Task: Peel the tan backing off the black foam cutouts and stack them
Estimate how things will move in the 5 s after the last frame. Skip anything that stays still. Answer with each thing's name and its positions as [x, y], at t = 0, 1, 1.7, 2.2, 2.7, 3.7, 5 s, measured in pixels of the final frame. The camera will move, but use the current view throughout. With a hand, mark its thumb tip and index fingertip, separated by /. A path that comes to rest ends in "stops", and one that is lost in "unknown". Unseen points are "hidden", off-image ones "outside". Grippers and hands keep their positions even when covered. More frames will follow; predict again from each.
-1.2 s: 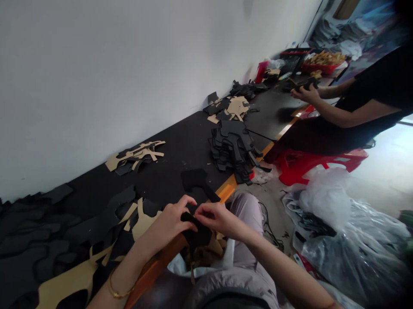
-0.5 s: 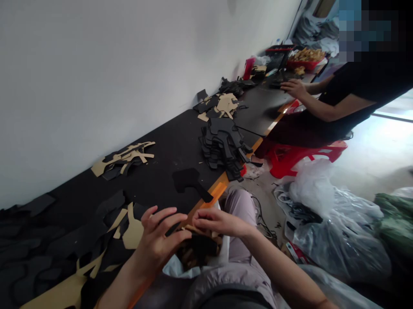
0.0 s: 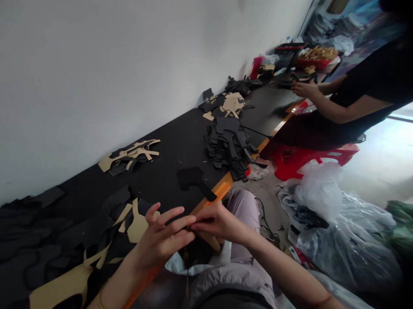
black foam cutout: [197, 243] [191, 227] [200, 226] [182, 208] [163, 190] [190, 174] [191, 175]
tan backing paper: [209, 239] [197, 216] [216, 212] [211, 220] [207, 226] hidden hidden
left hand: [190, 231]/[196, 237] [187, 228]/[193, 230] [182, 235]/[189, 240] unknown
right hand: [191, 228]/[188, 230] [198, 205]/[198, 208] [224, 197]/[224, 197] unknown

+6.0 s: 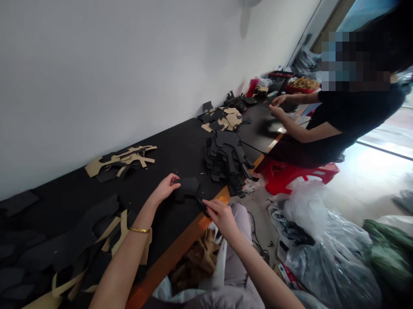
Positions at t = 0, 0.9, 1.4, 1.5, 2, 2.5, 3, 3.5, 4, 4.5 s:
right hand: [209, 206]/[201, 201] [209, 207]/[201, 206] [208, 207]/[202, 209] [209, 207]/[201, 209] [211, 208]/[204, 213] [212, 211]/[202, 207] [181, 208]/[184, 189] [181, 210]/[184, 190] stops

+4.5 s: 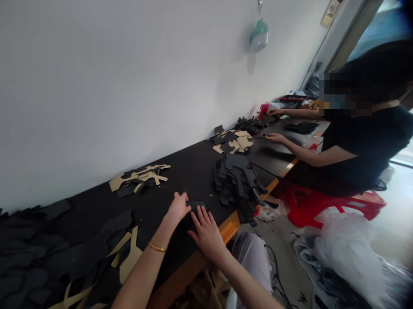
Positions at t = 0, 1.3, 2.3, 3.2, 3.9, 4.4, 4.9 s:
black foam cutout: [197, 209] [190, 214] [186, 234] [202, 237] [236, 169] stops
dark black base cutout: hidden hidden [187, 239] [202, 241] hidden hidden hidden
black foam cutout: hidden hidden hidden hidden hidden [139, 183] [146, 168]
left hand: [189, 207]/[189, 202] [167, 191]/[167, 196] [181, 212]/[185, 211] [199, 220]/[197, 216] [146, 191]/[144, 186] [146, 182]/[145, 181] [140, 162]/[145, 160]
right hand: [189, 232]/[191, 213] [191, 232]/[190, 213] [196, 215]/[192, 217] [209, 215]/[208, 204] [237, 180]/[244, 162] [235, 238]/[230, 221] [229, 249]/[221, 238]

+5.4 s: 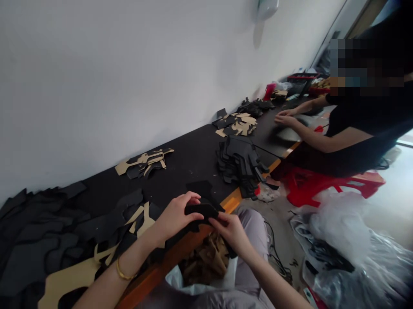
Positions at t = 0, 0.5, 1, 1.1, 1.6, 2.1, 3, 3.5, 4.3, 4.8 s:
black foam cutout: [204, 211] [201, 225] [198, 223] [198, 224] [198, 225] [196, 228] [173, 243] [158, 254] [164, 248] [187, 211]
tan backing paper: hidden hidden hidden hidden hidden [198, 219] [207, 240] [211, 249] hidden hidden
left hand: [203, 214]/[202, 203] [194, 216]/[193, 217] [199, 226]/[199, 207] [199, 228]/[200, 209] [200, 227]/[201, 211] [195, 223]/[206, 224] unknown
right hand: [207, 221]/[205, 225] [211, 216]/[206, 219] [200, 220]/[196, 222] [200, 222]/[198, 225] [201, 223]/[199, 227] [201, 224]/[204, 229] unknown

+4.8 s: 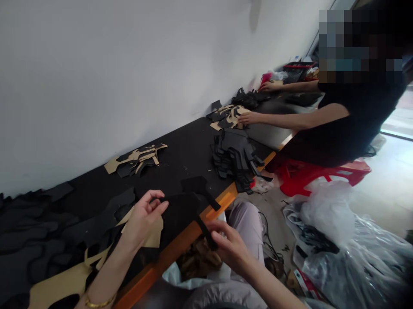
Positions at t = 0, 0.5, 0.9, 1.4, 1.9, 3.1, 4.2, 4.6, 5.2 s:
black foam cutout: [181, 210] [193, 182] [195, 184] [195, 185] [195, 185] [196, 185] [188, 188] stops
left hand: [167, 201]/[162, 198] [184, 181]/[181, 176] [186, 185]/[184, 178] [186, 186]/[184, 179] [186, 186]/[184, 179] [187, 186]/[185, 180] [182, 185]/[188, 180] unknown
right hand: [215, 241]/[203, 233] [213, 198]/[209, 194] [211, 200]/[208, 197] [211, 199]/[208, 197] [211, 199]/[207, 197] [219, 204]/[208, 199] [185, 199]/[185, 182] [185, 200]/[184, 184] [185, 201]/[182, 186]

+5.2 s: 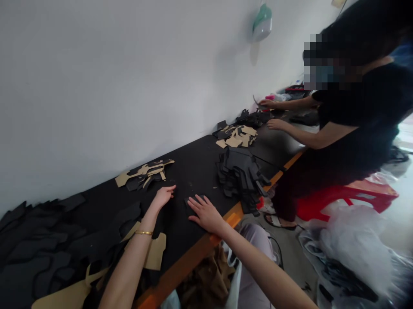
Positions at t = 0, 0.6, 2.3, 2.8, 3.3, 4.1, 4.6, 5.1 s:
black foam cutout: [192, 206] [190, 210] [209, 189] stops
tan-backed foam cutout: [155, 251] [155, 251] [155, 251] [179, 199] [179, 199] [180, 198] [140, 163] [143, 170]
large tan-backed foam cutout: [61, 298] [61, 298] outside hidden hidden hidden hidden hidden
bunch of black and tan cutouts: [116, 240] [116, 240] [132, 191] [141, 192] [140, 189] [138, 186] stops
left hand: [173, 193]/[179, 188] [194, 211]/[186, 200] outside unknown
right hand: [189, 219]/[187, 203] [191, 218]/[189, 201] [138, 206]/[127, 201] [180, 215]/[175, 201] [186, 207]/[179, 198] [187, 205]/[178, 197] [155, 172]/[146, 164] [211, 297]/[198, 287]

